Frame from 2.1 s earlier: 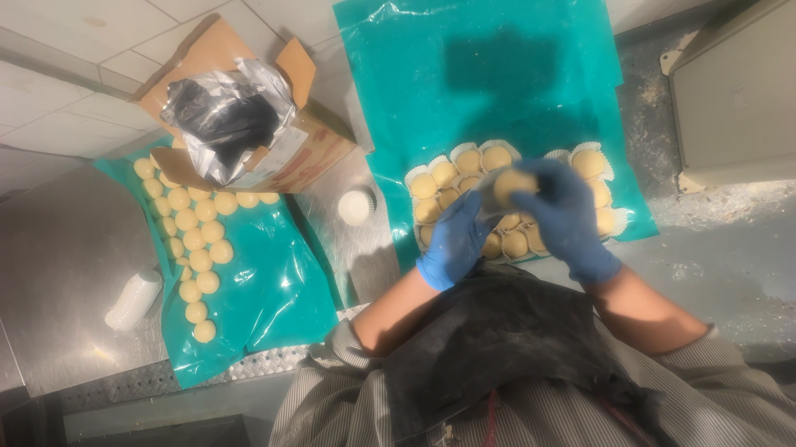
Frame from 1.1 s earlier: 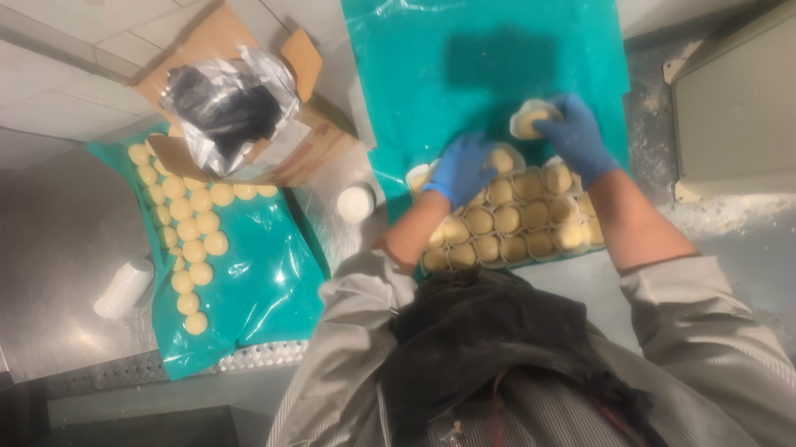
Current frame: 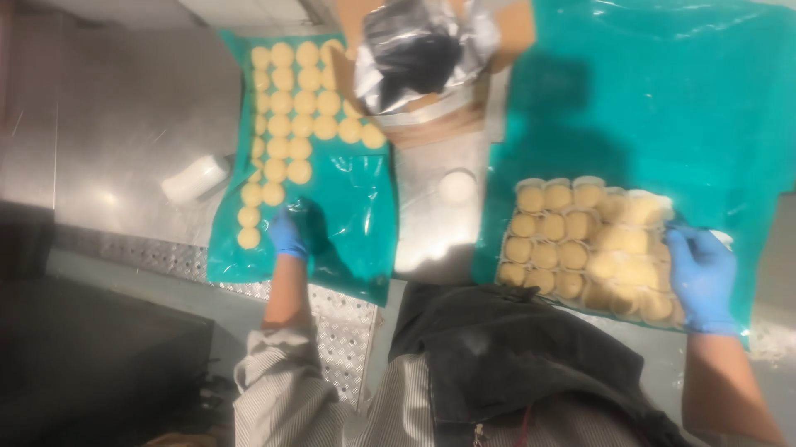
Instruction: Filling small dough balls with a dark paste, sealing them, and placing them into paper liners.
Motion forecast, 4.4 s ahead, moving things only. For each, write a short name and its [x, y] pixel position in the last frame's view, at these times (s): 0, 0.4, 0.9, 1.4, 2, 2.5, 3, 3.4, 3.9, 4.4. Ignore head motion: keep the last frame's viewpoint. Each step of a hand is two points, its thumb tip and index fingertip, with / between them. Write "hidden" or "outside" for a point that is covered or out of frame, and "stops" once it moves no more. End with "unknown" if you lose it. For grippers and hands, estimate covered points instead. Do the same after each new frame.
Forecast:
pale yellow dough ball: [249, 237] [248, 235] [246, 234] [244, 243] [402, 248] [448, 268] [438, 266] [430, 267] stops
left hand: [286, 208]/[298, 206] [253, 233]/[252, 232] [259, 233]/[249, 231] [260, 244]/[245, 243] [396, 249]/[400, 227] [437, 258]/[448, 245] [431, 263]/[436, 253] [424, 264]/[430, 256] [417, 266]/[423, 253] [411, 271]/[413, 258]
right hand: [674, 239]/[671, 234] [644, 247]/[641, 239] [599, 254]/[603, 244] [523, 257]/[523, 245] [417, 250]/[427, 233] [444, 273]/[463, 236] [440, 263]/[444, 254] [434, 265]/[437, 254] [431, 260]/[434, 259] [435, 260]/[440, 254]

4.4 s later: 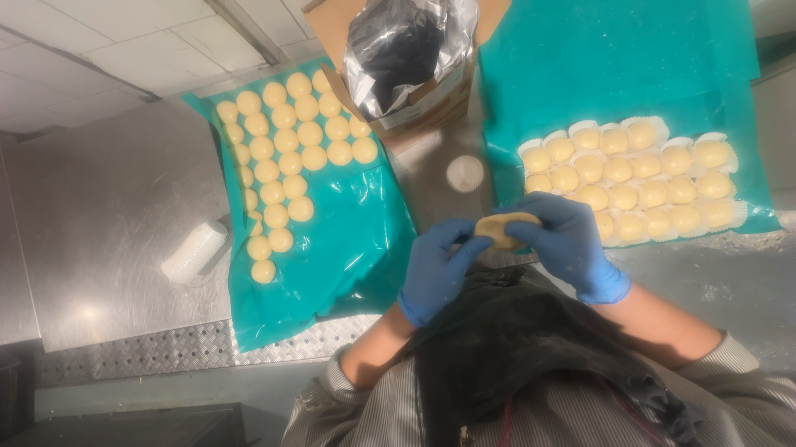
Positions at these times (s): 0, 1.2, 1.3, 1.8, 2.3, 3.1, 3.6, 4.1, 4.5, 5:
pale yellow dough ball: [506, 228] [503, 219] [504, 223] [500, 222] [500, 230] [495, 243] [496, 245] [451, 222] [385, 230] [381, 243]
left hand: [491, 242]/[485, 231] [490, 240]/[484, 218] [481, 231]/[485, 223] [483, 233]/[481, 233] [486, 239]/[483, 241] [481, 248]/[474, 245] [484, 243]/[477, 251] [437, 227]/[448, 220] [364, 225]/[376, 215] [367, 247]/[375, 225]
right hand: [502, 228]/[505, 220] [502, 216]/[503, 217] [497, 225]/[497, 216] [490, 242]/[496, 219] [488, 242]/[494, 217] [492, 253]/[491, 219] [494, 250]/[494, 227] [455, 211]/[466, 206] [390, 67]/[402, 67] [396, 83]/[406, 80]

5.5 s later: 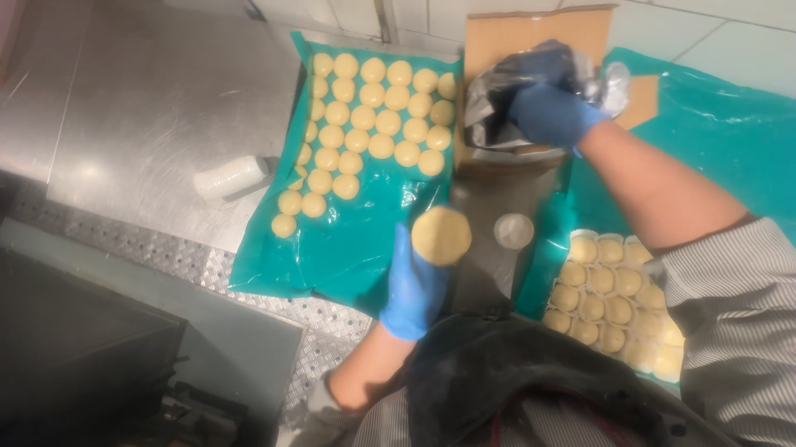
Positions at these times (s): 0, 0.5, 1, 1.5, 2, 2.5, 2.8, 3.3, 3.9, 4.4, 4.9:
pale yellow dough ball: [440, 236] [527, 150] [522, 139] [510, 156] [511, 224] [571, 287] [605, 309] [679, 350] [719, 370] [704, 328] [693, 319]
portion of dark filling: hidden hidden [522, 134] [512, 151] [510, 221] [581, 287] [616, 311] [686, 353] [721, 377] [709, 327] hidden
left hand: [400, 228]/[438, 208] [477, 129]/[531, 114] [471, 121]/[525, 100] [520, 160]/[506, 137] [479, 205]/[519, 193] [577, 265]/[601, 262] [611, 306]/[621, 291] [686, 344]/[686, 330] [733, 385]/[747, 384] [722, 319]/[706, 302] [708, 314]/[721, 294]
right hand: [522, 111]/[520, 118] [538, 138]/[526, 137] [528, 145]/[518, 143] [542, 101]/[525, 95] [556, 144]/[548, 142] [597, 293]/[611, 280] [642, 319]/[646, 305] [717, 363]/[730, 337] [733, 382]/[734, 339] [726, 334]/[733, 332] [719, 340]/[726, 333]

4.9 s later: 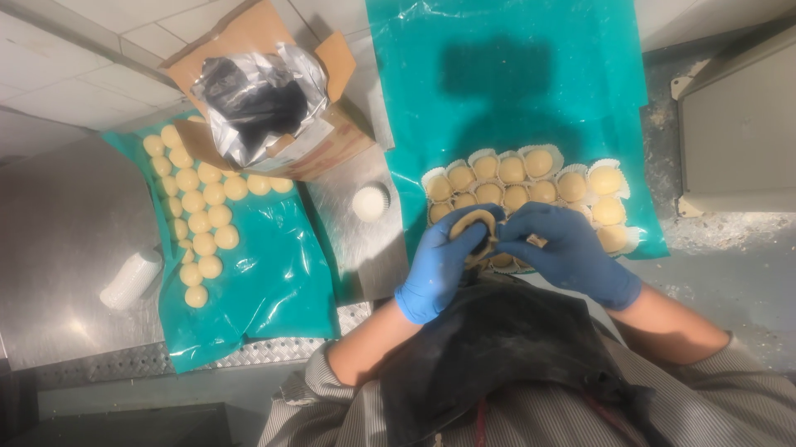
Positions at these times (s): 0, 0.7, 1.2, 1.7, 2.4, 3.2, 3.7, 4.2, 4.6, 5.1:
pale yellow dough ball: [474, 236] [489, 262] [485, 226] [503, 237] [509, 254] [512, 255] [507, 256] [504, 262] [502, 262] [507, 276]
left hand: [478, 227]/[490, 201] [494, 269]/[509, 263] [487, 217]/[498, 195] [498, 227]/[521, 208] [505, 248]/[526, 231] [504, 245]/[528, 226] [513, 276]/[527, 209] [495, 293]/[519, 202] [493, 293]/[524, 198] [511, 232]/[542, 198]
right hand: [504, 243]/[504, 235] [506, 270]/[517, 253] [513, 236]/[515, 229] [518, 240]/[522, 225] [516, 269]/[511, 239] [519, 271]/[515, 249] [518, 276]/[530, 268] [505, 293]/[517, 275] [502, 295]/[507, 271] [504, 306]/[511, 283]

